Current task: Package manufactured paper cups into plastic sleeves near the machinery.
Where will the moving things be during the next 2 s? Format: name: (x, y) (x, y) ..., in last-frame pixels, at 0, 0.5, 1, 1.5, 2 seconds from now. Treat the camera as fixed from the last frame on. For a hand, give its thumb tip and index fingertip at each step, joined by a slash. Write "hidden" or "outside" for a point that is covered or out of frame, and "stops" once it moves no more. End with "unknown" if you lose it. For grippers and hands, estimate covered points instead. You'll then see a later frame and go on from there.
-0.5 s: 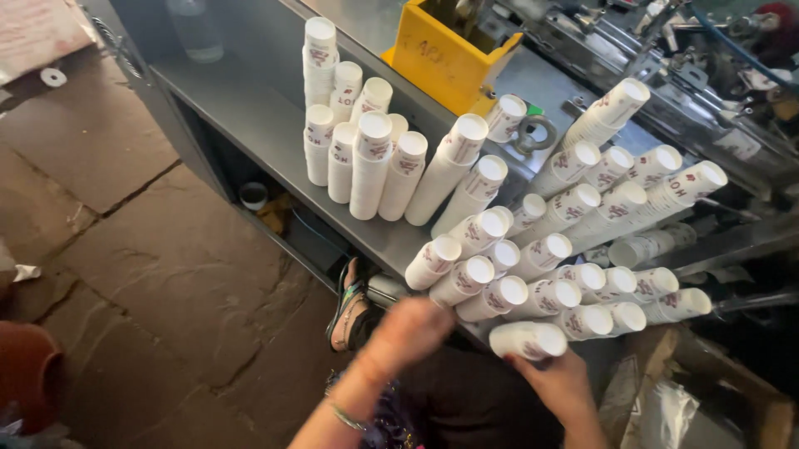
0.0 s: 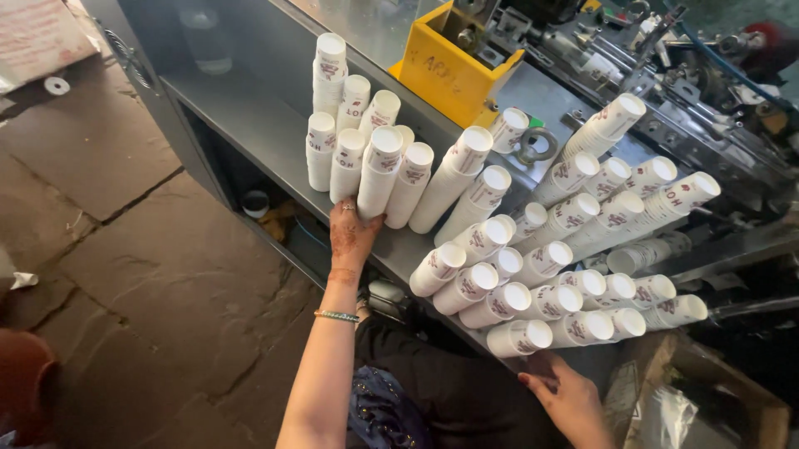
tall stack of white paper cups: (378, 172) (491, 367) (627, 359) (620, 347) (647, 359)
left hand: (383, 218)/(361, 198) (454, 379)/(439, 342) (517, 359)/(511, 344) (519, 354)/(506, 358) (521, 351)/(512, 369)
right hand: (523, 375)/(539, 355) (540, 412)/(549, 366) (567, 364)/(589, 326) (549, 359)/(564, 323) (562, 359)/(582, 325)

